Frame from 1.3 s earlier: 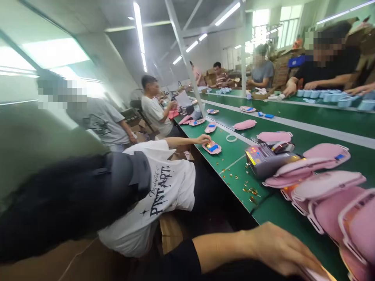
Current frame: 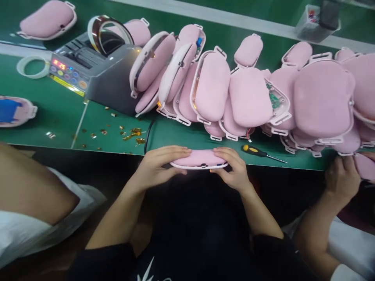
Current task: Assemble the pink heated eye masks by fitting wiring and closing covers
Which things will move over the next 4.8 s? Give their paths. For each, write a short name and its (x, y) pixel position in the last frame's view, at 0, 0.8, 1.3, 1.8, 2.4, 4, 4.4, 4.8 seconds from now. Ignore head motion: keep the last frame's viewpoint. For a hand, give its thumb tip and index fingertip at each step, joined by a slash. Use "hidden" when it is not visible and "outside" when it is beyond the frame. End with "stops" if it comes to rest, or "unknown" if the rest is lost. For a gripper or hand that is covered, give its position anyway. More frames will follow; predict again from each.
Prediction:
pink heated eye mask with padded cover: (199, 160) (198, 155) (184, 159) (190, 156) (192, 155) hidden (214, 157) (208, 153)
left hand: (188, 172)/(191, 158) (203, 159)/(208, 151) (197, 167)/(200, 160) (196, 164)/(198, 157) (195, 163)/(200, 156) unknown
right hand: (210, 168)/(212, 154) (210, 160)/(207, 150) (206, 164)/(201, 161) (202, 166)/(202, 153) (206, 168)/(205, 157) unknown

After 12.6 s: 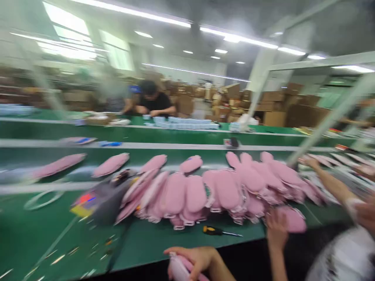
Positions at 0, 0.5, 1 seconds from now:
right hand: (230, 210)/(235, 202) (268, 218)/(272, 213) (176, 269)/(172, 239)

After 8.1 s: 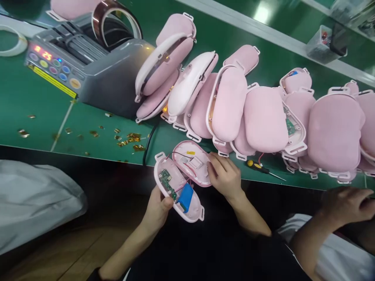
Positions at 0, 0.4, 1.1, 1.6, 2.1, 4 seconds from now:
right hand: (210, 164)/(205, 154) (181, 160)/(173, 150) (173, 170)/(168, 170) (176, 171)/(174, 175) (176, 170)/(175, 175) unknown

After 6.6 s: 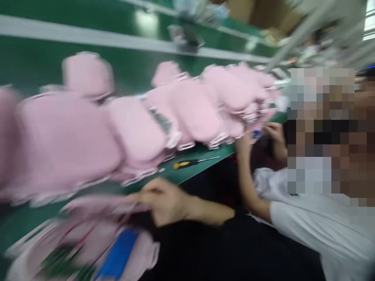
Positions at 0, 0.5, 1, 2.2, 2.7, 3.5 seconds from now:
pink heated eye mask with padded cover: (88, 242) (119, 229) (121, 231) (111, 232) (141, 204) (149, 196)
right hand: (147, 203)/(128, 201) (153, 212)/(127, 208) (144, 228)/(118, 215) (146, 226)/(133, 198) (143, 206)/(145, 200) (159, 197)/(157, 190)

